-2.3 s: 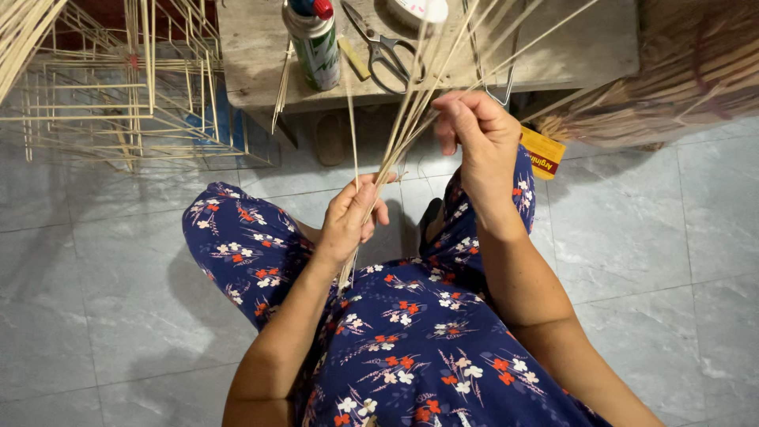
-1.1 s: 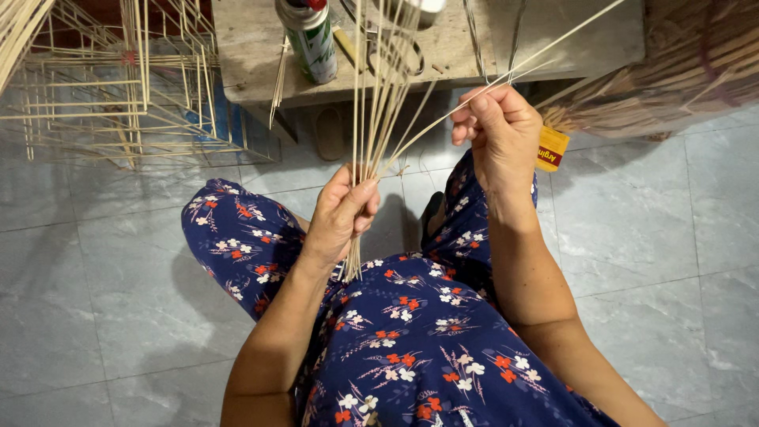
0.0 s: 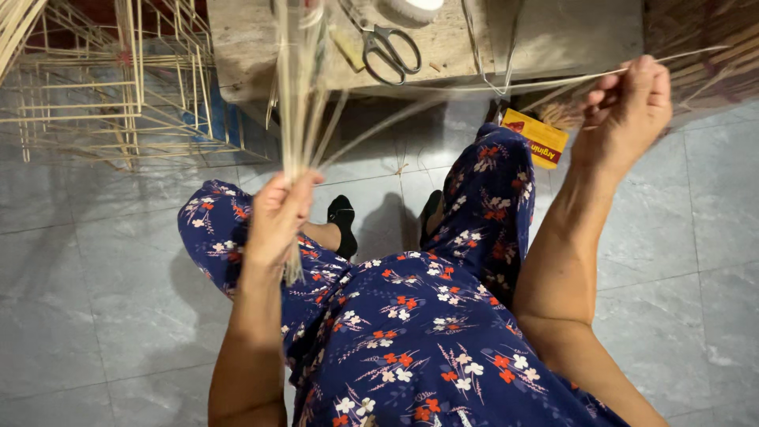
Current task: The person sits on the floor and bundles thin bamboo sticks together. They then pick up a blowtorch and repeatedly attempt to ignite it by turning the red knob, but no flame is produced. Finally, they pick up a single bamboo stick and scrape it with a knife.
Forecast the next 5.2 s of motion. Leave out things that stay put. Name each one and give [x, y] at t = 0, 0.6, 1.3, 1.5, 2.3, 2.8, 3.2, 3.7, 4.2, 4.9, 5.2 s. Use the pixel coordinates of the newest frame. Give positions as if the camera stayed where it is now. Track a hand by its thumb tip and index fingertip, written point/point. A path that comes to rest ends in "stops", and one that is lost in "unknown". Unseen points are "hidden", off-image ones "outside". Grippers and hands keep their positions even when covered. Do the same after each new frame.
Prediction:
bundle of thin bamboo sticks: [298, 136] [319, 107] [381, 119] [379, 119] [383, 116] [381, 109] [304, 93] [304, 97] [345, 83] [350, 76] [412, 71]
single long bamboo stick: [546, 85] [503, 113] [435, 114] [419, 126] hidden hidden hidden hidden hidden hidden hidden
left hand: [309, 179]/[321, 179] [332, 149]/[344, 144] [385, 167]/[394, 161] [385, 164]/[393, 158] [381, 129]/[397, 117] [378, 141]/[391, 140] [354, 153]/[364, 162] [358, 164]/[367, 178] [371, 134]/[381, 142] [365, 134]/[377, 139] [391, 118]/[404, 120]
right hand: [654, 57]/[632, 76] [568, 66]/[557, 76] [473, 77]/[466, 76] [437, 107]/[429, 102] [466, 111]/[452, 120] [404, 205]/[399, 208] [393, 209]/[397, 213] [378, 218]/[384, 224] [392, 185]/[391, 189] [391, 173]/[390, 169] [401, 177]/[400, 175]

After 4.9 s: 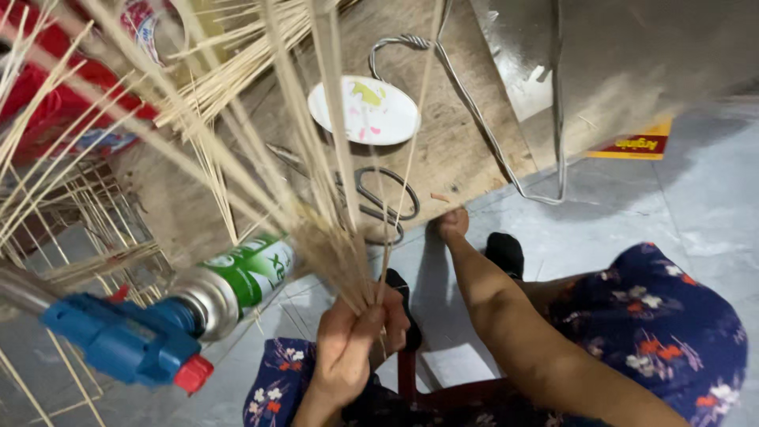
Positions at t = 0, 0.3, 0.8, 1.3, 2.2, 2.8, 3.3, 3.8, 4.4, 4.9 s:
bundle of thin bamboo sticks: [320, 219] [408, 250] hidden hidden hidden hidden hidden hidden hidden hidden
short thin bamboo tying strip: hidden [440, 225] [438, 261] [454, 292] [393, 380] [389, 391] [407, 385] [406, 421] outside outside
left hand: [373, 309]/[394, 300] [400, 298]/[423, 280] [395, 362]/[419, 344] outside/[426, 414] [365, 421]/[321, 372] [394, 381]/[380, 328] outside/[407, 394] outside/[376, 398] outside/[372, 414] outside
right hand: [441, 203]/[439, 196] [456, 210]/[453, 208] [474, 275]/[462, 273] [485, 306]/[468, 285] [406, 387]/[401, 372] [398, 393]/[392, 379] [414, 388]/[418, 374] [435, 426]/[442, 420] outside outside

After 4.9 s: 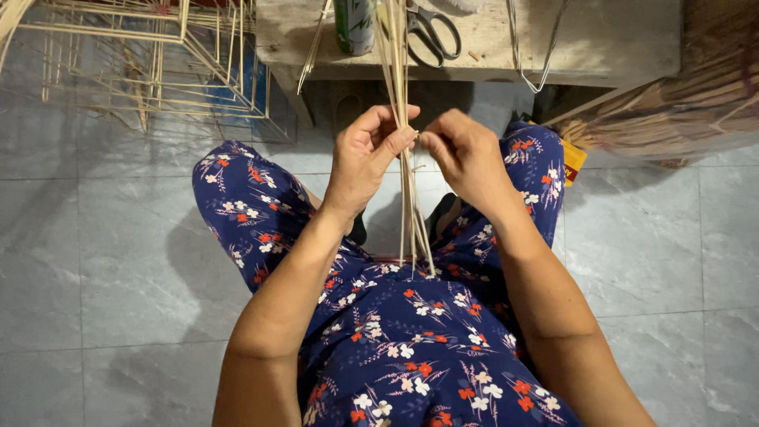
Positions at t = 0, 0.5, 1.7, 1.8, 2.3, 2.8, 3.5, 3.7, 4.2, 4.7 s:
bundle of thin bamboo sticks: [401, 113] [414, 113] [390, 86] [393, 75] [619, 3] outside outside stops
blue blowtorch on green gas canister: [353, 19] [353, 19] [353, 19] [353, 19] [353, 19] [353, 19] outside outside [330, 87] [342, 110]
left hand: [410, 133]/[415, 114] [422, 141]/[424, 107] [402, 130]/[401, 127] [400, 124]/[397, 124] [448, 144]/[451, 109] [492, 391]/[541, 365] [382, 330]/[400, 302] [346, 177]/[343, 138] [394, 152]/[316, 63] [406, 174]/[325, 90]
right hand: [425, 137]/[435, 137] [436, 102]/[438, 119] [416, 149]/[403, 152] [415, 161]/[395, 152] [593, 57]/[573, 57] [605, 46]/[625, 12] [365, 19]/outside [365, 12]/outside [369, 151]/[379, 96] [428, 123]/[422, 96]

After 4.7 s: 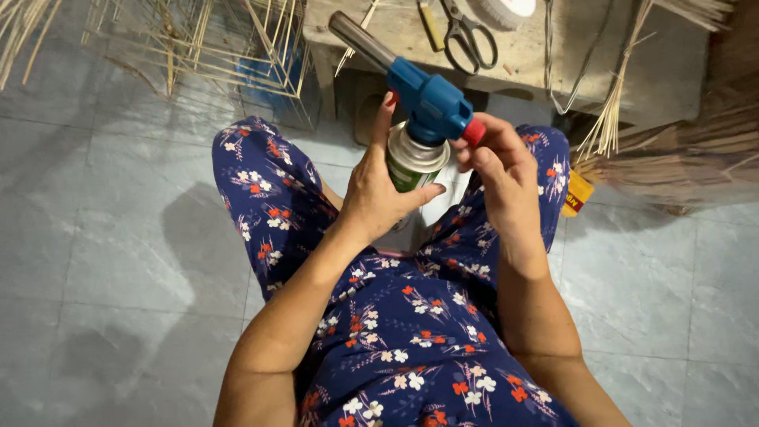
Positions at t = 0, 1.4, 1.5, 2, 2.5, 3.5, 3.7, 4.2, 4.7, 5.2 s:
blue blowtorch on green gas canister: [422, 130] [413, 135] [418, 139] [422, 152] [422, 153] [421, 145] [420, 146] [418, 146] [417, 144] [413, 139]
left hand: [441, 191]/[382, 95] [435, 184]/[374, 101] [435, 187]/[377, 104] [434, 196]/[384, 110] [434, 200]/[389, 109] [432, 195]/[388, 100] stops
right hand: [477, 148]/[472, 118] [476, 140]/[475, 124] [468, 140]/[471, 132] [455, 159]/[472, 155] [451, 162]/[470, 155] [451, 161]/[471, 152] [449, 161]/[466, 150] stops

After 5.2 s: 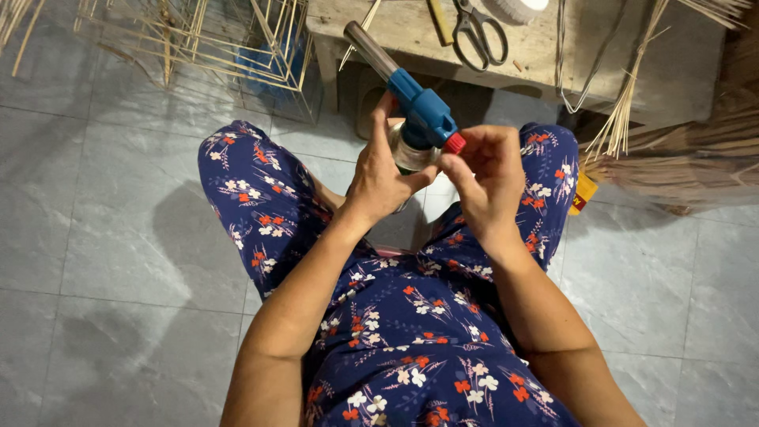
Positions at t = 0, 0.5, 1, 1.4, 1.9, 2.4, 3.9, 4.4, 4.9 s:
left hand: [442, 171]/[389, 88] [446, 171]/[390, 87] [452, 168]/[392, 87] [446, 171]/[391, 88] [451, 170]/[397, 86] [450, 166]/[398, 89] [453, 159]/[396, 86] [456, 160]/[397, 84] [449, 154]/[393, 80]
right hand: [450, 157]/[467, 145] [457, 151]/[472, 144] [463, 149]/[474, 151] [455, 152]/[476, 142] [461, 147]/[473, 140] [462, 154]/[466, 157] [460, 148]/[475, 148] [455, 149]/[473, 145] [453, 154]/[475, 140]

